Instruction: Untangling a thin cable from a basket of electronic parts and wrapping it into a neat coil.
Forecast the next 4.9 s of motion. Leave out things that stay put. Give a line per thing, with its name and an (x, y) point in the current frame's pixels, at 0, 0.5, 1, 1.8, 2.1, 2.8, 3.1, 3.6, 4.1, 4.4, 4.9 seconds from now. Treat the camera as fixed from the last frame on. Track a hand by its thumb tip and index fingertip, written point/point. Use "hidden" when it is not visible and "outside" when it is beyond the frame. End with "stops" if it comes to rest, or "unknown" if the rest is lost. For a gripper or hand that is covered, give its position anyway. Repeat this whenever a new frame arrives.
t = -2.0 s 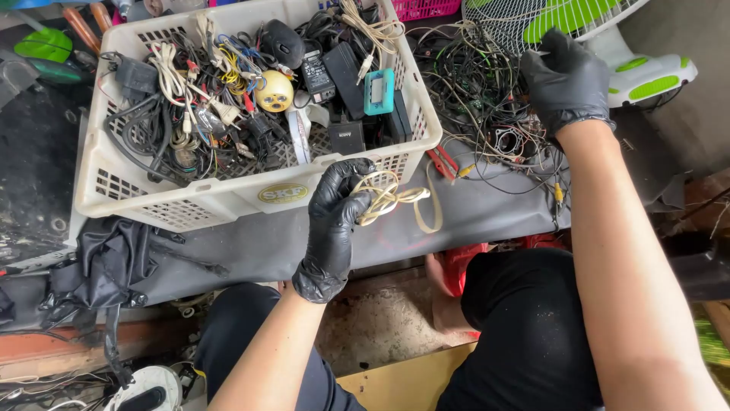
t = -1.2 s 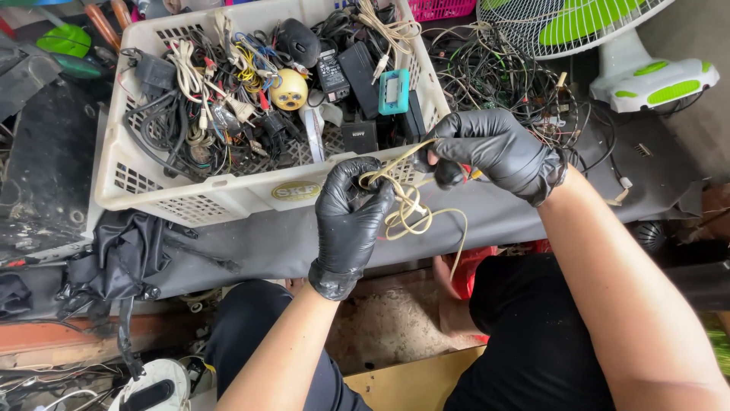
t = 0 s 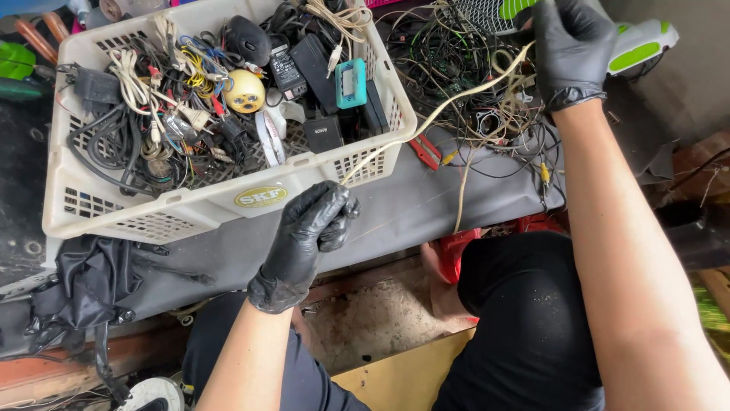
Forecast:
thin cream cable: (462, 100) (460, 132) (453, 157) (476, 149) (474, 154) (471, 165) (422, 180) (381, 195) (409, 180) (411, 184) (389, 175)
thin red wire: hidden hidden hidden (414, 190) (414, 190) (417, 195) (391, 204) (322, 181) hidden hidden hidden
left hand: (341, 191)/(352, 212) (335, 187)/(357, 197) (334, 190)/(347, 198) (353, 218)/(347, 218) (415, 238)/(395, 224) (411, 218)/(409, 216) (378, 189)/(379, 181) (364, 187)/(361, 170) (357, 186)/(356, 180) (362, 185)/(364, 174) (369, 183)/(372, 168)
right hand: outside/(531, 22) (470, 48)/(459, 43) (415, 97)/(411, 111) (455, 57)/(461, 79) unknown

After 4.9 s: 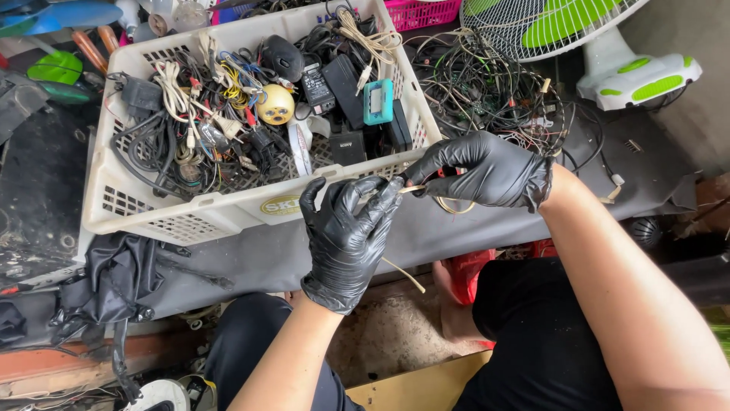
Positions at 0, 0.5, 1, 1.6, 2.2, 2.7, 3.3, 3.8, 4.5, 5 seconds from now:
thin cream cable: (413, 190) (411, 188) (407, 193) (434, 191) (395, 194) (425, 157) (422, 144) (396, 197) (400, 218) (401, 226)
thin red wire: hidden (427, 174) (447, 153) (467, 131) hidden hidden hidden hidden hidden hidden
left hand: (393, 196)/(397, 182) (389, 198)/(390, 186) (394, 198)/(394, 191) (374, 197)/(377, 194) (391, 197)/(393, 194) (372, 200)/(373, 191) (396, 205)/(412, 209) (397, 205)/(410, 200) (399, 203)/(391, 188) (408, 206)/(403, 201)
right hand: (428, 191)/(413, 182) (430, 176)/(429, 177) (418, 186)/(415, 179) (513, 87)/(521, 114) (406, 183)/(394, 173) (463, 101)/(505, 135) (494, 91)/(493, 82) (411, 180)/(398, 171) (399, 170)/(402, 177) (396, 178)/(398, 182)

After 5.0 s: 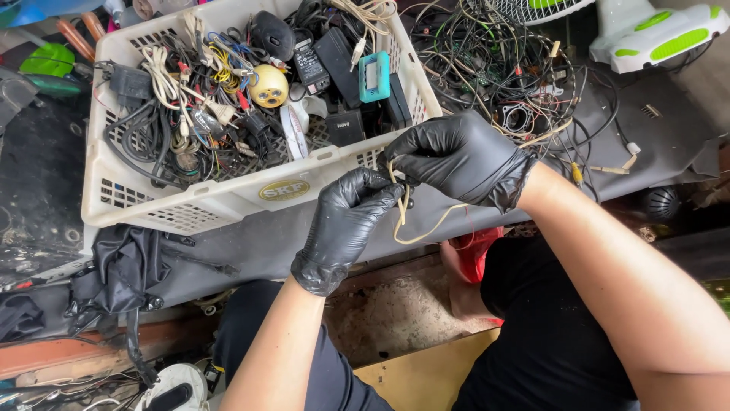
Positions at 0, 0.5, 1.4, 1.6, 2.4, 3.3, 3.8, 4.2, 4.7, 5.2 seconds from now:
thin cream cable: (403, 205) (396, 201) (403, 199) (405, 193) (355, 184) (345, 154) (390, 189) (392, 205) (397, 138) (392, 167)
left hand: (410, 184)/(405, 179) (408, 178)/(402, 157) (397, 182)/(401, 173) (404, 185)/(409, 177) (352, 159)/(362, 157) (357, 157)/(367, 161) (385, 178)/(395, 184) (393, 194)/(404, 199) (370, 178)/(378, 166) (383, 172)/(389, 168)
right hand: (396, 155)/(398, 160) (385, 145)/(385, 139) (391, 156)/(405, 164) (395, 162)/(407, 163) (380, 184)/(366, 177) (380, 220)/(385, 213) (384, 172)/(405, 175) (373, 162)/(408, 169) (437, 97)/(449, 94) (397, 153)/(391, 146)

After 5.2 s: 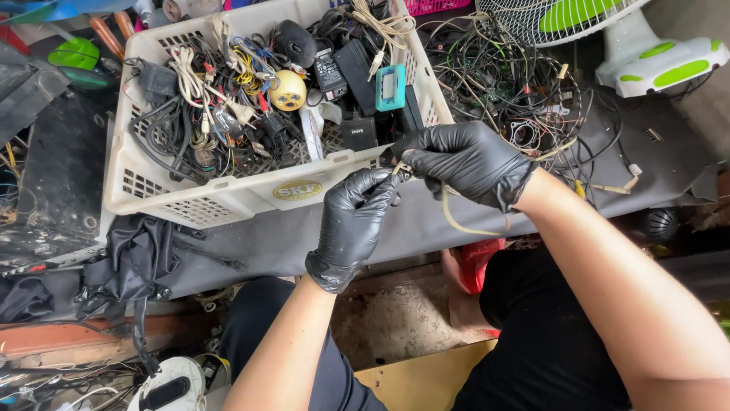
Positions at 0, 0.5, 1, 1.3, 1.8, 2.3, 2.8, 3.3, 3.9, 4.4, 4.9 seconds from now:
thin cream cable: (405, 174) (397, 178) (406, 188) (406, 188) (398, 177) (408, 186) (414, 187) (360, 164) (391, 178) (404, 208) (406, 214)
left hand: (396, 178)/(402, 175) (397, 181)/(396, 173) (412, 185)/(405, 180) (419, 186)/(410, 177) (413, 185)/(400, 175) (415, 190)/(402, 182) (426, 193)/(414, 168) (376, 173)/(369, 160) (393, 187)/(388, 171) (405, 216)/(413, 200) (398, 213)/(409, 200)
right hand: (411, 161)/(405, 154) (410, 152)/(401, 145) (419, 151)/(411, 150) (419, 144)/(412, 146) (412, 135)/(405, 125) (399, 162)/(403, 141) (409, 158)/(412, 140) (395, 160)/(393, 166) (411, 182)/(411, 181) (415, 181)/(412, 178) (417, 198)/(408, 189)

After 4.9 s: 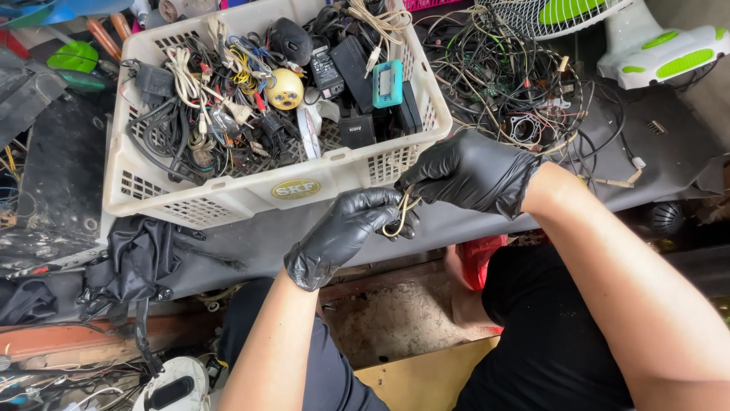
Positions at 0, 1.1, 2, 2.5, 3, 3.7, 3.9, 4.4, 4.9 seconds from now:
thin cream cable: (401, 211) (379, 168) (379, 172) (377, 172) (323, 185) (337, 168) (367, 172) (391, 210) (386, 194)
thin red wire: hidden hidden hidden hidden (373, 267) (356, 278) (358, 278) (362, 277) (366, 276)
left hand: (395, 211)/(406, 197) (378, 190)/(369, 166) (386, 191)/(387, 173) (372, 183)/(379, 173) (310, 160)/(330, 169) (338, 162)/(348, 179) (365, 167)/(371, 176) (389, 196)/(410, 199) (389, 188)/(382, 209)
right hand: (412, 195)/(403, 186) (391, 158)/(391, 156) (384, 160)/(384, 160) (383, 162)/(385, 156) (382, 207)/(380, 203) (394, 193)/(399, 190) (392, 185)/(396, 183) (390, 180)/(387, 179) (384, 183)/(381, 172)

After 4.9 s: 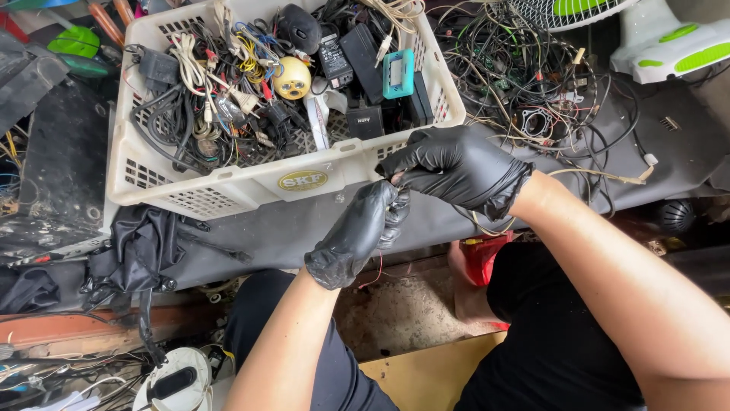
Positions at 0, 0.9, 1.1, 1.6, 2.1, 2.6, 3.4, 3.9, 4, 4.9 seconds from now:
thin cream cable: (399, 188) (365, 149) (360, 147) (356, 148) (346, 147) (368, 168) (419, 193) (417, 177) (410, 170) (401, 173)
thin red wire: (376, 272) (396, 261) (398, 264) (388, 254) (419, 206) (413, 221) (421, 190) (419, 180) (417, 173) hidden
left hand: (402, 183)/(394, 204) (369, 160)/(372, 182) (355, 156)/(370, 175) (361, 159)/(378, 164) (356, 160)/(368, 168) (376, 162)/(380, 166) (420, 170)/(429, 191) (404, 165)/(418, 195) (401, 164)/(404, 195) (421, 164)/(414, 170)
right hand: (398, 177)/(395, 165) (411, 166)/(429, 169) (406, 233)/(405, 228) (399, 233)/(391, 217) (429, 228)/(421, 230) (445, 248)/(456, 257) (429, 173)/(430, 170) (432, 158)/(439, 151) (426, 170)/(431, 164) (407, 182)/(416, 180)

